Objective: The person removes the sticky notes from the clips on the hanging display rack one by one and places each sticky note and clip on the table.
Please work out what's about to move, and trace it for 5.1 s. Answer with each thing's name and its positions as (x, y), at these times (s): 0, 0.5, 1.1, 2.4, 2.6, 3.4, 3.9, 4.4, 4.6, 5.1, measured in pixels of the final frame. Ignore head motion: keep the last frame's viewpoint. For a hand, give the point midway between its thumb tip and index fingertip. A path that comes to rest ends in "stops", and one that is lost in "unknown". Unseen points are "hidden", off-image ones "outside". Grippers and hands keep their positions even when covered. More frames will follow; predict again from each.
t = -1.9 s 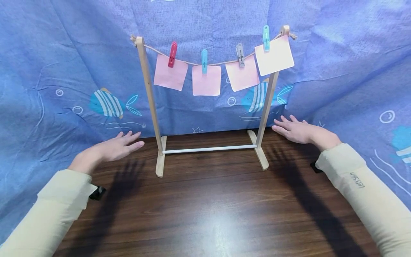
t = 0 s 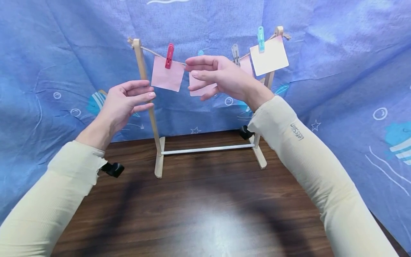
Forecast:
pink sticky note: (168, 74) (168, 74) (167, 78) (164, 81) (163, 82) (160, 81) (159, 77) stops
red clothespin: (170, 56) (170, 56) (170, 56) (164, 63) (163, 65) (166, 65) (168, 67) stops
left hand: (150, 86) (155, 85) (159, 86) (157, 89) (156, 90) (153, 87) (153, 88) (153, 84) (151, 87) (152, 88)
right hand: (189, 66) (181, 55) (174, 57) (158, 48) (158, 52) (164, 63) (168, 69) (171, 65) stops

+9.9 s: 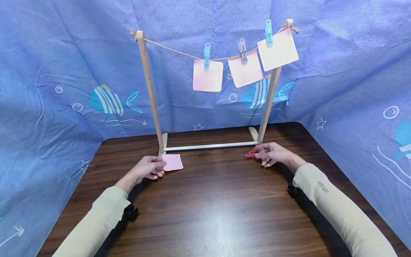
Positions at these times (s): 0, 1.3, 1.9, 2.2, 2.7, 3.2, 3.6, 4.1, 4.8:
left hand: (165, 164) (162, 158) (163, 158) (165, 164) (172, 151) (183, 121) (190, 90) (196, 77) (197, 82)
right hand: (257, 152) (258, 151) (259, 151) (259, 148) (249, 137) (231, 116) (220, 65) (212, 46) (210, 49)

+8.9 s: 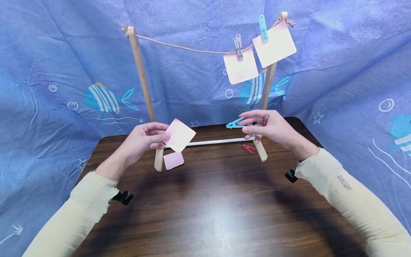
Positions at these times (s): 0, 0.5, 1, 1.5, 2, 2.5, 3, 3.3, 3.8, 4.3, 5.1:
pink sticky note: (179, 136) (176, 151) (174, 162) (178, 158) (186, 153) (194, 156) (194, 158) stops
light blue clothespin: (235, 124) (234, 140) (233, 152) (234, 150) (234, 148) (232, 151) (231, 153) stops
left hand: (169, 133) (168, 147) (168, 158) (169, 156) (177, 154) (184, 154) (184, 155) (184, 154) (184, 154) (186, 153) (201, 124)
right hand: (243, 122) (239, 139) (238, 151) (239, 149) (238, 147) (237, 150) (236, 152) (238, 152) (239, 152) (240, 152) (242, 126)

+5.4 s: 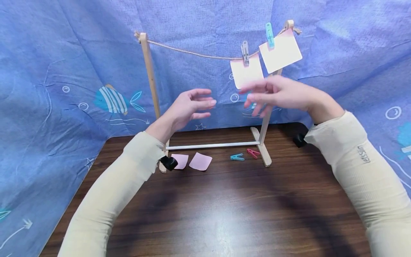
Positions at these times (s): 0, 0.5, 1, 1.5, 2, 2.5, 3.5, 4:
pink sticky note: (247, 72) (247, 72) (244, 71) (244, 73) (243, 74) (241, 73) (240, 74) (240, 79)
gray clothespin: (245, 54) (245, 54) (245, 54) (245, 54) (246, 55) (249, 55) (248, 58) (249, 43)
left hand: (213, 97) (232, 82) (240, 74) (242, 78) (238, 80) (236, 79) (232, 77) (229, 82)
right hand: (245, 94) (255, 43) (253, 43) (251, 46) (249, 45) (250, 41) (250, 47) (256, 33)

